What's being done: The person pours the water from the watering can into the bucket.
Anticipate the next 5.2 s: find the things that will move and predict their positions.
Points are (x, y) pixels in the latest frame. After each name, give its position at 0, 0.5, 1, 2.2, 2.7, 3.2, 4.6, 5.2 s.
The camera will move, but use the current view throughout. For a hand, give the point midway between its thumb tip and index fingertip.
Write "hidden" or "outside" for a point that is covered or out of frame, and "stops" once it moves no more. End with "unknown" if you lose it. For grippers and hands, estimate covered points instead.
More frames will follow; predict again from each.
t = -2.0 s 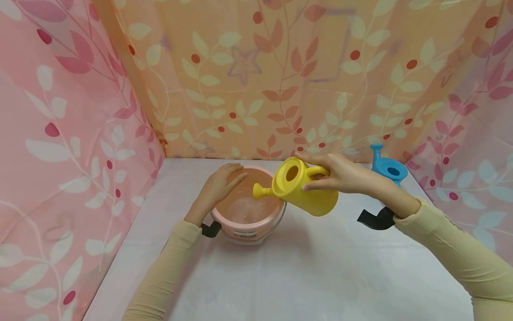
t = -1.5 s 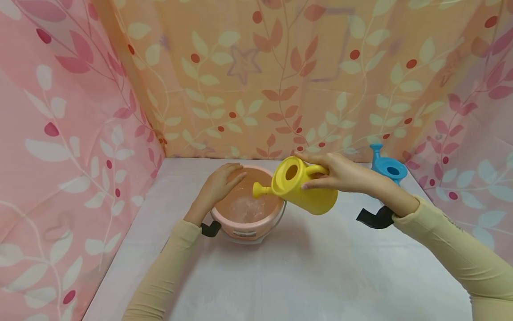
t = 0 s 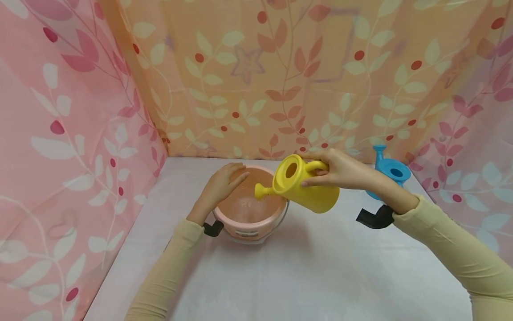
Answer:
right hand: (299, 170) (300, 170) (303, 173) (301, 168) (300, 168) (300, 168) (309, 163) (312, 162)

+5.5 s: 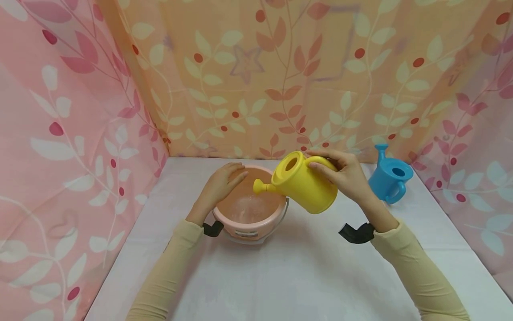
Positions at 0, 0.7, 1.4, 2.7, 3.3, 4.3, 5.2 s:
yellow watering can: (305, 182) (305, 181) (307, 179) (309, 177) (309, 175) (310, 171) (312, 169)
right hand: (310, 160) (312, 157) (312, 154) (313, 151) (314, 149) (318, 144) (320, 141)

